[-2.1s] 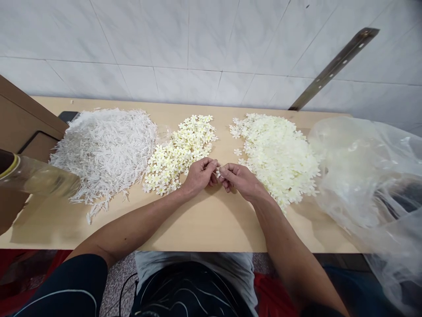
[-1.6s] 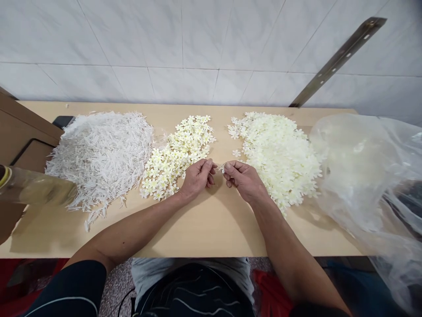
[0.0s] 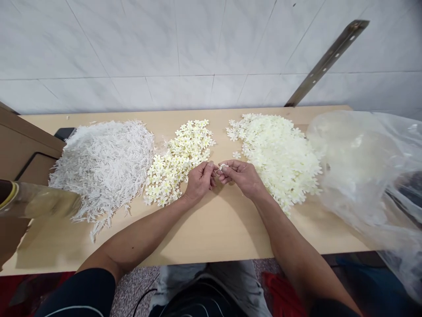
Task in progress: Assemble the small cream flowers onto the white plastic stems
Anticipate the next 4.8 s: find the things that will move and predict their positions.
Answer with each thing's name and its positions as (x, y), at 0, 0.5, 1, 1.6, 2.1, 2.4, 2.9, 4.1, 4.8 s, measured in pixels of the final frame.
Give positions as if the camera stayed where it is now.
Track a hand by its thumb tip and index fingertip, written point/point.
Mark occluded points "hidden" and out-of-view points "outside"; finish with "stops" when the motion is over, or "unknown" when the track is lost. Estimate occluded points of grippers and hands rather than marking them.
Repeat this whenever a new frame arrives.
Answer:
left hand: (214, 161)/(217, 170) (215, 162)/(217, 169) (223, 170)/(218, 172) (221, 169)/(218, 174) (221, 173)/(220, 177) (218, 169)/(217, 173) (219, 169)/(217, 174) (219, 169)/(217, 174) (224, 172)/(221, 174)
right hand: (221, 167)/(220, 169) (223, 167)/(223, 173) (225, 166)/(225, 171) (221, 170)/(223, 174) (218, 179)/(225, 181) (222, 173)/(224, 176) (223, 172)/(229, 175) (226, 170)/(230, 176) (222, 171)/(227, 184)

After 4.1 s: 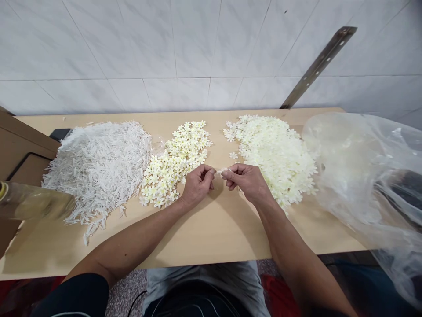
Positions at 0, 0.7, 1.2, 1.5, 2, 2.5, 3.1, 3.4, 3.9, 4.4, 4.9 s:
small cream flower: (221, 172) (218, 171) (216, 167) (216, 167) (218, 171) (220, 175) hidden hidden hidden hidden (210, 165)
left hand: (215, 169)/(214, 175) (220, 172)/(217, 174) (214, 167)/(212, 172) (214, 166)/(212, 172) (216, 169)/(214, 177) (222, 174)/(218, 180) (221, 177)/(220, 181) (231, 201)/(230, 204) (229, 202)/(227, 203) (229, 190)/(229, 191) (210, 161)/(209, 165)
right hand: (222, 170)/(227, 177) (219, 171)/(224, 184) (226, 168)/(225, 178) (227, 168)/(231, 176) (264, 153)/(264, 159) (222, 175)/(223, 180) (254, 152)/(249, 154) (222, 165)/(221, 168) (207, 172)/(207, 172) (206, 171)/(210, 171) (214, 162)/(216, 163)

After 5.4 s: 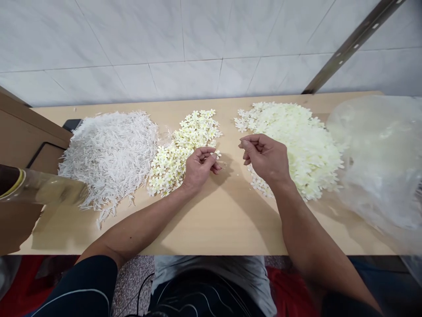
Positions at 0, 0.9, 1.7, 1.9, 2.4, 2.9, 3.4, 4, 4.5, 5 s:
left hand: (220, 153)/(214, 151) (215, 150)/(208, 147) (223, 152)/(221, 158) (221, 151)/(218, 159) (224, 156)/(220, 164) (222, 154)/(218, 160) (224, 153)/(221, 161) (224, 154)/(225, 168) (222, 151)/(219, 165) (225, 158)/(222, 170)
right hand: (243, 141)/(241, 144) (229, 162)/(231, 169) (223, 157)/(225, 153) (220, 160)/(221, 150) (224, 157)/(228, 163) (219, 161)/(219, 151) (223, 159)/(227, 164) (227, 158)/(226, 163) (224, 161)/(222, 153) (225, 159)/(222, 161)

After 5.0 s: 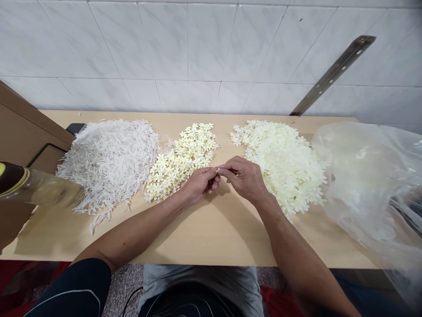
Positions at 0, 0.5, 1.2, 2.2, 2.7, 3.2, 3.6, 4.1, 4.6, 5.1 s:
left hand: (221, 168)/(217, 179) (221, 166)/(219, 172) (219, 163)/(218, 174) (223, 167)/(218, 179) (222, 166)/(218, 175) (221, 164)/(220, 172) (223, 167)/(214, 177) (224, 168)/(217, 164) (223, 168)/(216, 169) (221, 166)/(216, 171)
right hand: (220, 169)/(218, 171) (222, 166)/(218, 166) (224, 173)/(220, 168) (223, 173)/(226, 176) (220, 175)/(219, 174) (220, 165)/(220, 168) (219, 174)/(218, 170) (223, 164)/(221, 164) (222, 165)/(220, 161) (216, 172)/(217, 173)

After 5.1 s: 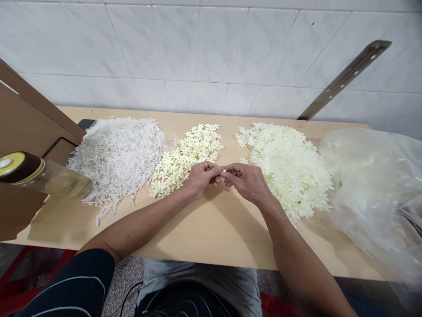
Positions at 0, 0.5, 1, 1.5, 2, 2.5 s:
right hand: (221, 173)/(221, 173) (223, 169)/(220, 165) (226, 167)/(221, 165) (224, 169)/(220, 169) (226, 166)/(224, 166) (228, 169)/(224, 173)

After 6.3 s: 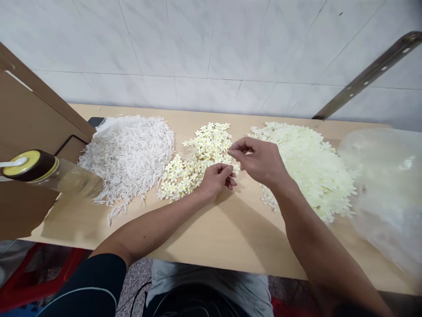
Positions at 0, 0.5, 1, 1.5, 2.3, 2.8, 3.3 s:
right hand: (231, 151)/(229, 153) (243, 169)/(235, 167) (237, 174)/(234, 171) (238, 174)/(237, 177) (243, 173)/(236, 176) (242, 171)/(239, 173) (244, 171)/(239, 173)

